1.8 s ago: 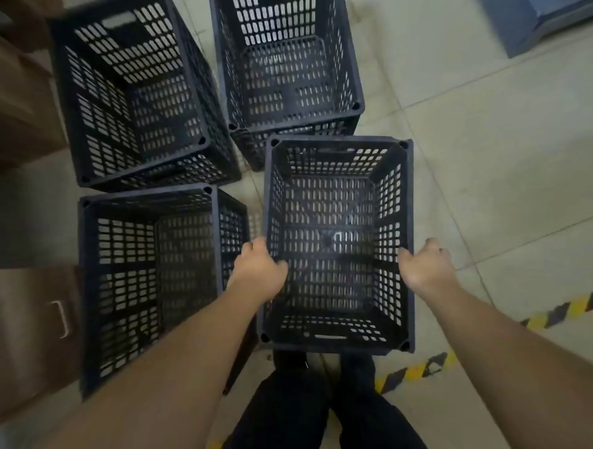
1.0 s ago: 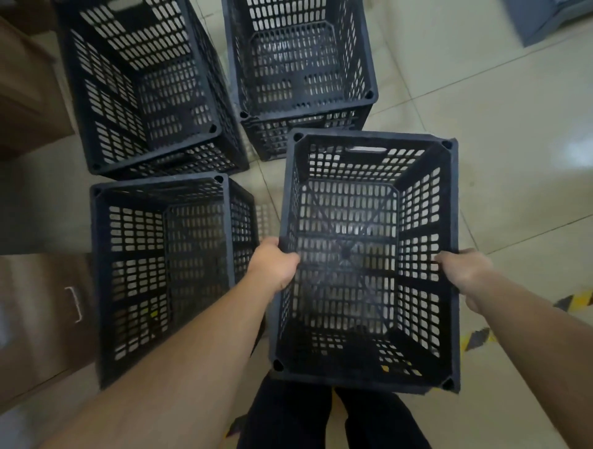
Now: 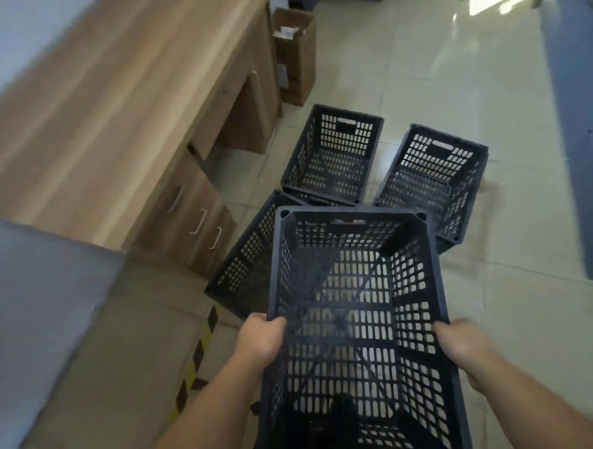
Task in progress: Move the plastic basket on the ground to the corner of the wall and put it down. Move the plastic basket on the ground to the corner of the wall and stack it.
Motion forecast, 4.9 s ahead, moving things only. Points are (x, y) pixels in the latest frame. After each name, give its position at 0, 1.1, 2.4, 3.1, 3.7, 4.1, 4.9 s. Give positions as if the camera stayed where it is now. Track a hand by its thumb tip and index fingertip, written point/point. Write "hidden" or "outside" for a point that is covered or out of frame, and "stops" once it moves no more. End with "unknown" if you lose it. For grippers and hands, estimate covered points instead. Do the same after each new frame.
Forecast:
black plastic basket: (352, 329) (90, 437) (81, 394) (64, 397) (66, 376) stops
left hand: (283, 317)/(277, 322) outside outside (13, 438)/(13, 445) (31, 369)/(32, 365) (81, 345)/(85, 335) (240, 279)/(236, 267)
right hand: (437, 328)/(440, 339) (128, 376)/(151, 374) (83, 348)/(81, 352) (66, 359)/(83, 338) (107, 334)/(126, 322) (156, 325)/(180, 311) (304, 292)/(319, 291)

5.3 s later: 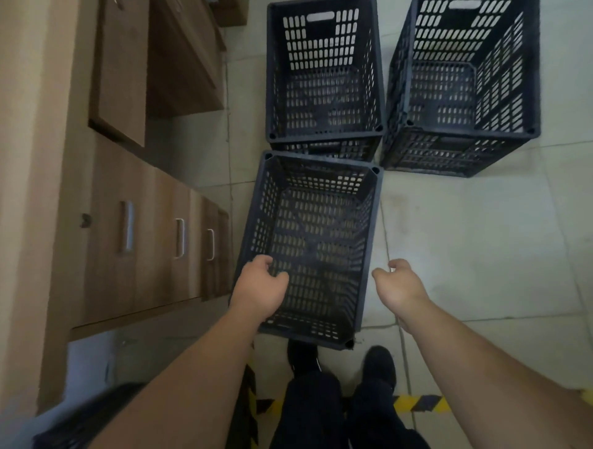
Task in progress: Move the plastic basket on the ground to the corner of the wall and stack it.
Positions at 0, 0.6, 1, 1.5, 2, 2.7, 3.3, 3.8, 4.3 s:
black plastic basket: (310, 245) (308, 246) (308, 248) (328, 263) (346, 299) outside outside outside outside
left hand: (283, 268)/(270, 254) (265, 234)/(250, 225) (262, 228)/(259, 238) (263, 247)/(258, 252) (256, 309)/(247, 310) outside outside outside outside
right hand: (381, 270)/(393, 260) (363, 245)/(375, 246) (363, 244)/(364, 251) (399, 242)/(403, 255) (429, 256)/(431, 269) outside outside outside outside

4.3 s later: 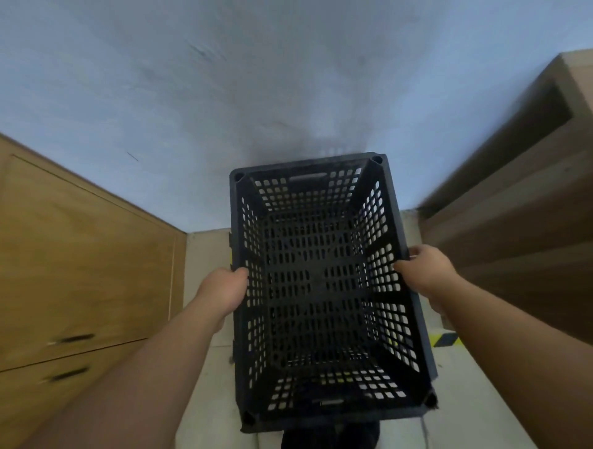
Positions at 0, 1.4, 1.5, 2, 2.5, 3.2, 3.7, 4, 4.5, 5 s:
black plastic basket: (324, 292) (335, 284) stops
left hand: (243, 267)/(244, 283) (341, 283)/(331, 254) (395, 302)/(384, 266) outside unknown
right hand: (397, 265)/(397, 263) (511, 357)/(530, 330) (550, 401)/(561, 373) outside unknown

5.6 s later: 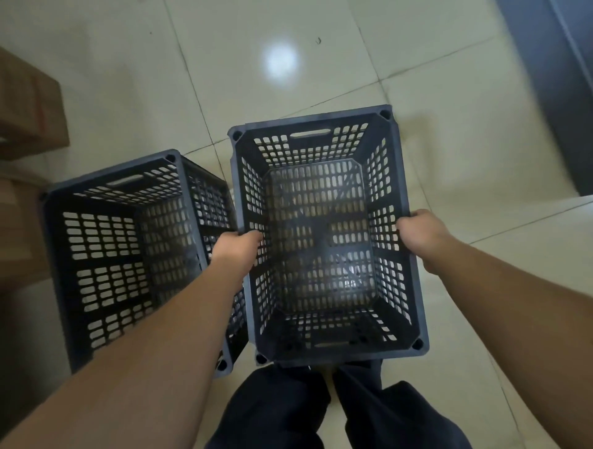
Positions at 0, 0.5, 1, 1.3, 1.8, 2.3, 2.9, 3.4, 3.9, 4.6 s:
black plastic basket: (324, 236) (351, 251) (272, 146) hidden hidden hidden hidden hidden hidden hidden
left hand: (256, 232)/(251, 238) (199, 224)/(203, 235) unknown
right hand: (403, 223)/(402, 222) (499, 174)/(499, 203) unknown

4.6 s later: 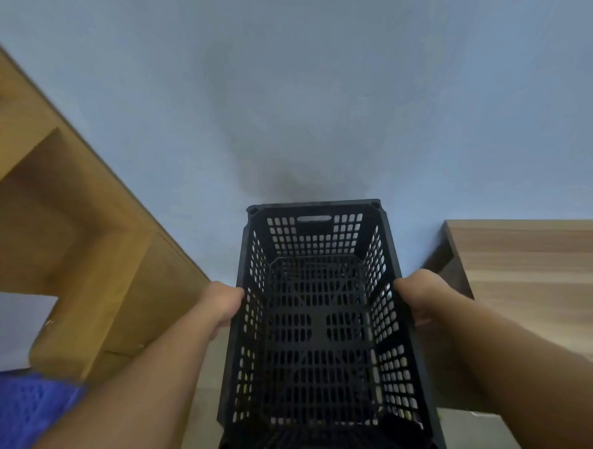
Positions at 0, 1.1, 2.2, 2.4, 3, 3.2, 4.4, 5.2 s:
black plastic basket: (320, 324) (320, 318) (342, 256) stops
left hand: (239, 292)/(239, 301) (241, 284)/(243, 283) outside outside outside outside outside outside
right hand: (400, 283)/(405, 299) (382, 291)/(389, 294) outside outside unknown

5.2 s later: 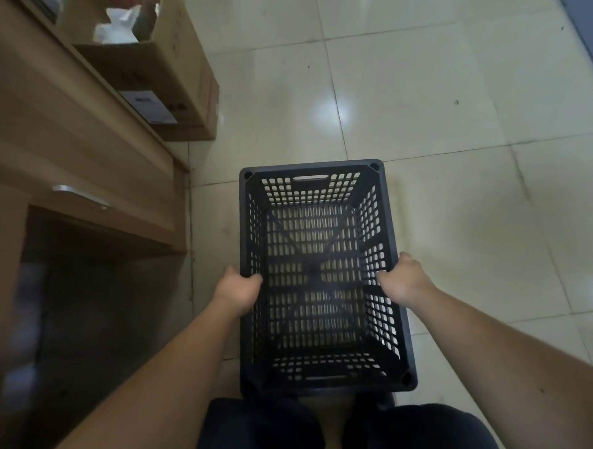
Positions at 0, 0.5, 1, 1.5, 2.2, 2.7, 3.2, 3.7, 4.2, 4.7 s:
black plastic basket: (320, 278) (329, 283) (399, 325) hidden hidden hidden hidden hidden hidden hidden
left hand: (259, 276)/(239, 272) (247, 275)/(255, 282) (153, 249)/(176, 279) unknown
right hand: (382, 272)/(396, 263) (399, 266)/(401, 270) outside unknown

